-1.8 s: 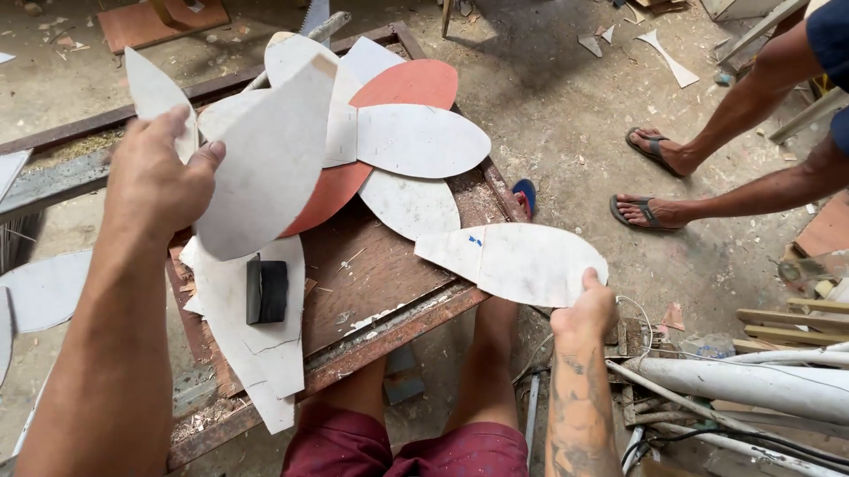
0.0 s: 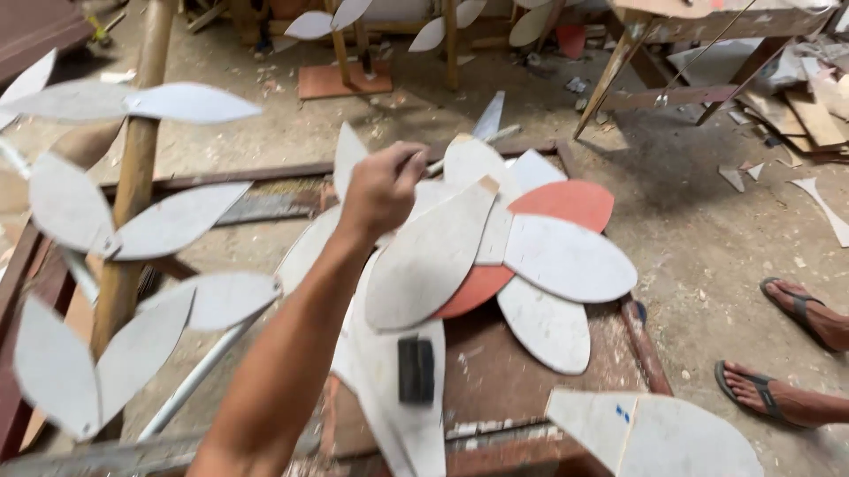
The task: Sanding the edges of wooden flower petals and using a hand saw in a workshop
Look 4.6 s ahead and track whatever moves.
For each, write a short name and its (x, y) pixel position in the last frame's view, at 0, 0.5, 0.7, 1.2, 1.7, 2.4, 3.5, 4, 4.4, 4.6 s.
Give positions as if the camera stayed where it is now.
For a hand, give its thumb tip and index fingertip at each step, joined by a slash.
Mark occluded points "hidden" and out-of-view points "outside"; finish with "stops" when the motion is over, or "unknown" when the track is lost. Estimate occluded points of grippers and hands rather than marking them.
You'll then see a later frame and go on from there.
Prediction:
hand saw with orange handle: (487, 125) (485, 132) (491, 127) (502, 119) (519, 134) (535, 140) hidden hidden hidden outside
stacked white petals with blue mark: hidden hidden hidden (602, 303) (576, 246) (603, 277) (590, 270) (643, 291) outside outside
left hand: (424, 161)/(427, 162) (483, 125)/(475, 128) (487, 121)/(482, 124) (498, 119)/(487, 126) (534, 95)/(509, 119) (556, 105)/(543, 122) unknown

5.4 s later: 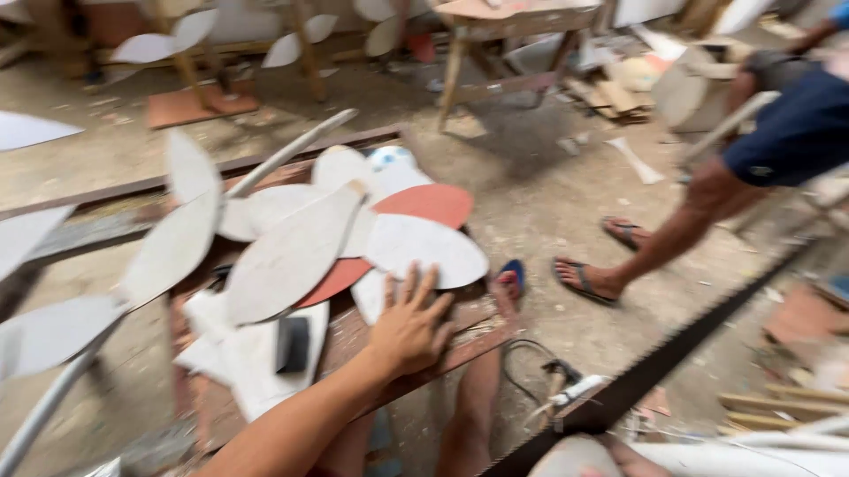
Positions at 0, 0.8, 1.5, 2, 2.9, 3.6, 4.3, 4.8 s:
hand saw with orange handle: (650, 371) (587, 285) (279, 269) (443, 374) (475, 341) (482, 347) (470, 363) (455, 391)
stacked white petals with blue mark: (573, 461) (502, 445) (557, 351) (521, 341) (534, 351) (538, 353) (532, 348) (534, 346)
white and red wooden flower assembly: (374, 236) (354, 228) stops
left hand: (455, 326)/(450, 296) (430, 472)/(418, 409) (259, 408)/(246, 410) outside (416, 472)/(421, 416) outside/(434, 425) outside/(428, 428) unknown
right hand: (576, 454)/(573, 423) (551, 362)/(540, 340) (642, 374)/(652, 362) (581, 380)/(595, 386) (600, 390)/(595, 396) (600, 389)/(604, 397) (597, 386)/(601, 398) (596, 383)/(617, 391)

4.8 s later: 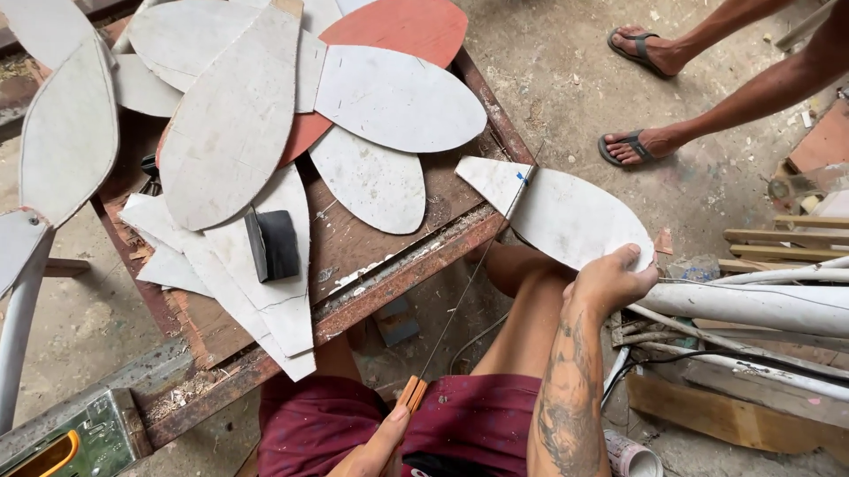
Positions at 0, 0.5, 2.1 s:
hand saw with orange handle: (481, 280) (466, 303) (215, 255)
right hand: (637, 251)/(657, 256) (636, 247)/(659, 252) (632, 244)/(630, 232)

